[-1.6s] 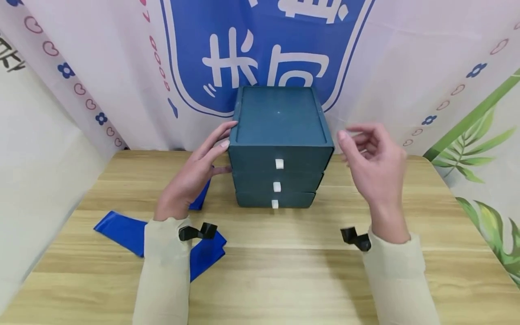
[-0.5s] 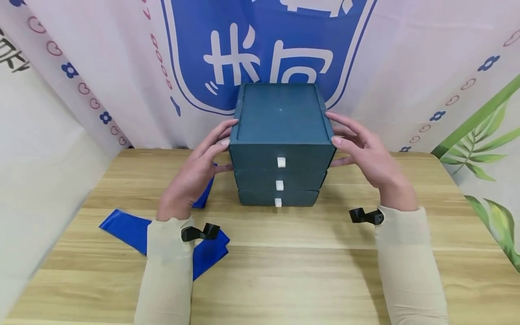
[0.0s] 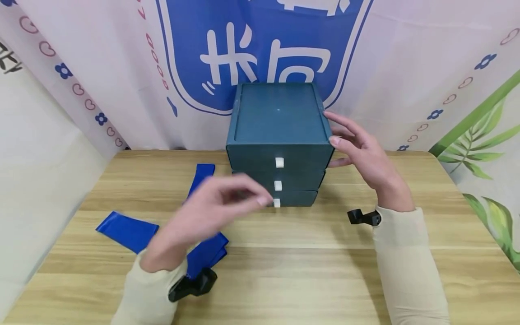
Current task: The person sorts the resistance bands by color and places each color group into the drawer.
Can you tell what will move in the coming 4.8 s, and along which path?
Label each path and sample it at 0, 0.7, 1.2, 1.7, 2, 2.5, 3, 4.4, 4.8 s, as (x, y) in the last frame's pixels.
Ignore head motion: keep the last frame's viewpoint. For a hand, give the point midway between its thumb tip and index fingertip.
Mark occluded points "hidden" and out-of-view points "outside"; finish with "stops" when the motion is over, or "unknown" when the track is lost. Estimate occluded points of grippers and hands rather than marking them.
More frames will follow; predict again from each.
teal bottom drawer with white tab: (279, 199) (280, 198) (278, 208) (280, 220) (281, 224) (280, 226) stops
left hand: (258, 193) (274, 206) (276, 225) (280, 251) (280, 260) (279, 264) (261, 247) (188, 205) (187, 199)

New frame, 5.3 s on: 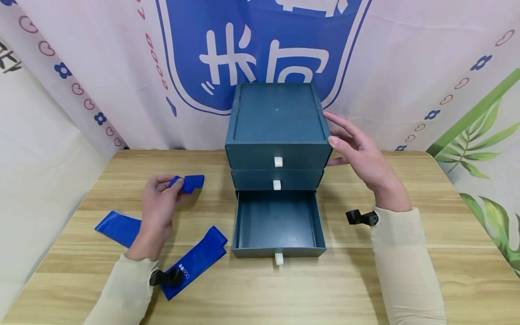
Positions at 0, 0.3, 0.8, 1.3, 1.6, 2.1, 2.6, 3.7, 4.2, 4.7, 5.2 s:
blue resistance band: (188, 183) (184, 183) (198, 184) (256, 210) (293, 215) (307, 220) (283, 226) stops
left hand: (172, 177) (164, 172) (178, 167) (248, 189) (290, 202) (298, 211) (263, 214) (225, 196) (217, 223) (217, 239) (214, 247)

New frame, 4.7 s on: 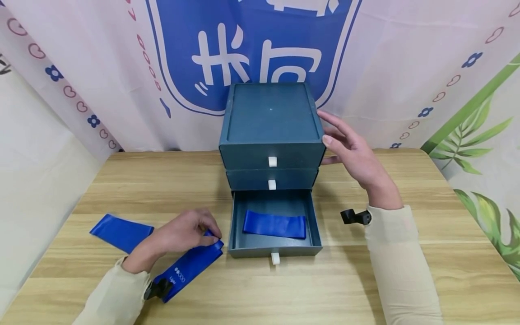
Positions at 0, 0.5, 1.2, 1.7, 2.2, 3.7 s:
blue resistance band with white print: (191, 265) (189, 267) (191, 269) (207, 247) (216, 216) (300, 219)
left hand: (213, 240) (210, 248) (209, 247) (207, 225) (207, 200) (282, 204)

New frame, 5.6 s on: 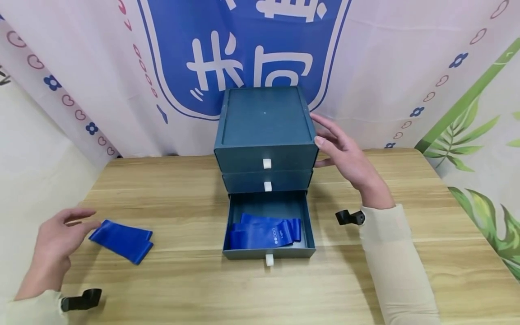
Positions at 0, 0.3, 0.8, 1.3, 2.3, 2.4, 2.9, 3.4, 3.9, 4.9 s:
blue resistance band: (123, 241) (124, 240) (128, 241) (131, 226) (237, 199) (252, 199) (295, 209) (297, 212) (282, 224) (280, 208)
left hand: (95, 215) (95, 224) (100, 224) (104, 210) (207, 182) (224, 182) (274, 190) (275, 201) (247, 210) (266, 258)

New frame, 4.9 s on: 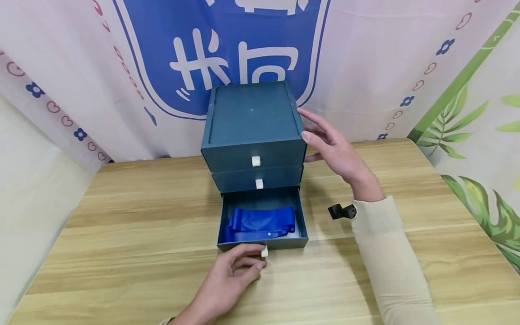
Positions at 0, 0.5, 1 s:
teal bottom drawer with white tab: (262, 223) (263, 215) (260, 206)
left hand: (259, 256) (260, 238) (258, 222)

